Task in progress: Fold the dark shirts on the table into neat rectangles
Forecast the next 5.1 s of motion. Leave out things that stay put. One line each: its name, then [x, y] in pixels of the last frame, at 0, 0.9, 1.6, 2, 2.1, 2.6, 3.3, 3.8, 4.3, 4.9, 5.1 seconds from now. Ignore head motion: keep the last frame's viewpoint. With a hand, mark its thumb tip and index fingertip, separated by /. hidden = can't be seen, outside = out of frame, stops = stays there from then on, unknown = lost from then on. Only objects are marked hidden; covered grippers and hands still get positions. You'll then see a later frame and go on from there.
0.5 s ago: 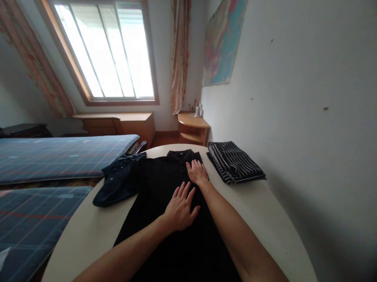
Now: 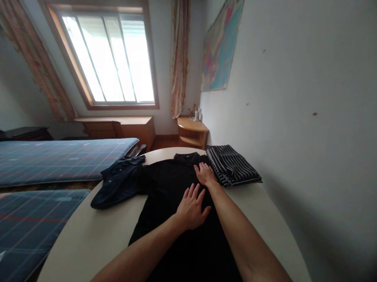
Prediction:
black polo shirt: [183, 227] [179, 229] [179, 231] [180, 231] [180, 232] [182, 231] [181, 230] [182, 228] [184, 223] stops
left hand: [211, 208]/[205, 190] [183, 195]/[182, 183] [146, 174]/[142, 166] [148, 174]/[141, 165] [149, 176]/[143, 168] [155, 183]/[153, 169] [149, 201]/[151, 187] [147, 198]/[152, 198] [145, 198]/[149, 196] [145, 197]/[147, 195] [145, 196]/[148, 192]
right hand: [195, 165]/[200, 163] [199, 170]/[200, 168] [195, 179]/[200, 173] [196, 179]/[198, 174] [196, 178]/[198, 175] [196, 179]/[197, 176] [173, 188]/[170, 187] [173, 179]/[176, 183] [163, 166]/[163, 161] [161, 164]/[156, 159] [159, 166]/[156, 161]

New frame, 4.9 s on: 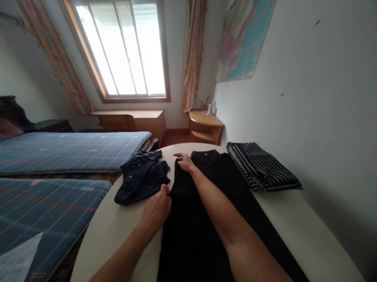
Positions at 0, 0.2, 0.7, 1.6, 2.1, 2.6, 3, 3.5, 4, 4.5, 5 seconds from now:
black polo shirt: [207, 223] [208, 225] [207, 223] [206, 229] [209, 236] [206, 229] [207, 229] [208, 231] [222, 231] [226, 231] [217, 222]
left hand: [167, 196]/[169, 194] [167, 195]/[169, 192] [172, 196]/[174, 189] [166, 194]/[163, 196] [166, 192]/[166, 190] [170, 196]/[172, 193] [172, 198]/[174, 197] [182, 203]/[182, 202] [212, 206]/[210, 204] [229, 234]/[221, 206] [215, 216]/[212, 196]
right hand: [180, 162]/[173, 155] [177, 163]/[174, 158] [180, 166]/[188, 159] [176, 212]/[175, 193] outside/[158, 254] [172, 177]/[175, 174] [174, 180]/[172, 170] [178, 180]/[176, 172] [198, 172]/[194, 162] [217, 185]/[214, 181] [210, 183]/[209, 177]

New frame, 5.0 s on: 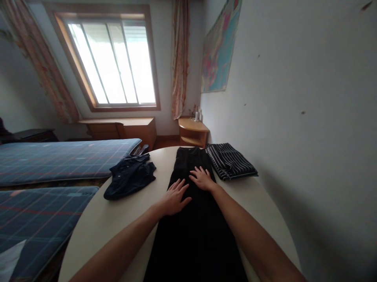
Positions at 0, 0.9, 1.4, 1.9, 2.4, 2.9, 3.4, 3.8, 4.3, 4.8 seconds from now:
black polo shirt: [194, 208] [191, 204] [194, 205] [194, 203] stops
left hand: [191, 200]/[190, 187] [180, 252]/[185, 250] [188, 260]/[195, 260] outside/[217, 245] [190, 265]/[197, 267] [199, 279]/[205, 272] [206, 273]/[209, 274] [210, 273]/[210, 273] [209, 274]/[209, 275] outside/[222, 249]
right hand: [190, 177]/[190, 173] [188, 172]/[188, 171] [190, 173]/[189, 170] [192, 172]/[190, 170] [198, 188]/[194, 182] [200, 195]/[194, 190] [198, 187]/[193, 186] [194, 177]/[193, 173] [193, 173]/[192, 173] [192, 178]/[192, 170]

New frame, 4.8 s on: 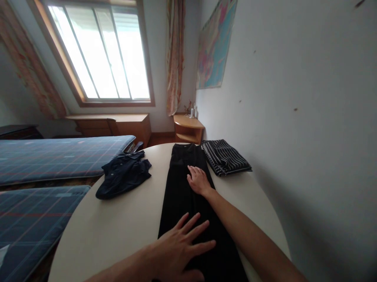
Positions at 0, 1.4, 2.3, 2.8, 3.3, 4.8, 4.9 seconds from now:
left hand: outside/[218, 243] [168, 154]/[171, 153] [170, 153]/[170, 153] [169, 151]/[170, 151] [175, 154]/[175, 151] [170, 150]/[171, 151] [170, 149]/[171, 150]
right hand: [188, 175]/[188, 166] [173, 196]/[174, 182] [172, 208]/[170, 194] stops

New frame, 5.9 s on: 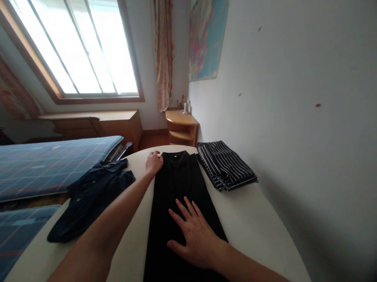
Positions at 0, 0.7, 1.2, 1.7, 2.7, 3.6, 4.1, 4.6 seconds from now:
black polo shirt: [181, 219] [179, 219] [175, 214] [176, 222] [173, 233] [174, 234] [174, 237] [172, 263]
left hand: [161, 157]/[160, 154] [174, 184]/[171, 172] [162, 202]/[161, 184] outside/[181, 246] outside outside outside outside
right hand: [167, 248]/[168, 211] [165, 215]/[174, 188] [176, 200]/[173, 188] [183, 235]/[174, 233] outside outside outside outside

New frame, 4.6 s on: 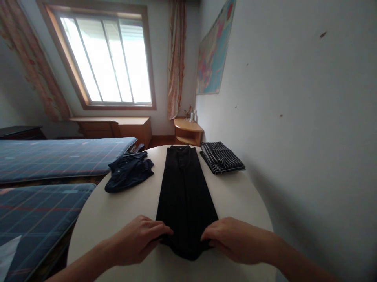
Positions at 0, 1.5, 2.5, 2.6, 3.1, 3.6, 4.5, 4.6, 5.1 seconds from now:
black polo shirt: [186, 192] [185, 213] [185, 219] [185, 220] [185, 210] [186, 224] [186, 214] stops
left hand: [159, 235]/[173, 233] [171, 210]/[173, 206] [171, 196]/[172, 192] [171, 202]/[173, 198] [171, 178]/[173, 176] [173, 198]/[172, 195] [170, 171]/[171, 170] [169, 169]/[169, 168] [164, 170]/[165, 166]
right hand: [214, 240]/[199, 243] [197, 210]/[196, 208] [194, 196]/[193, 192] [195, 201]/[193, 198] [194, 177]/[192, 176] [197, 196]/[194, 192] [196, 171]/[193, 169] [195, 169]/[194, 166] [197, 167]/[194, 163]

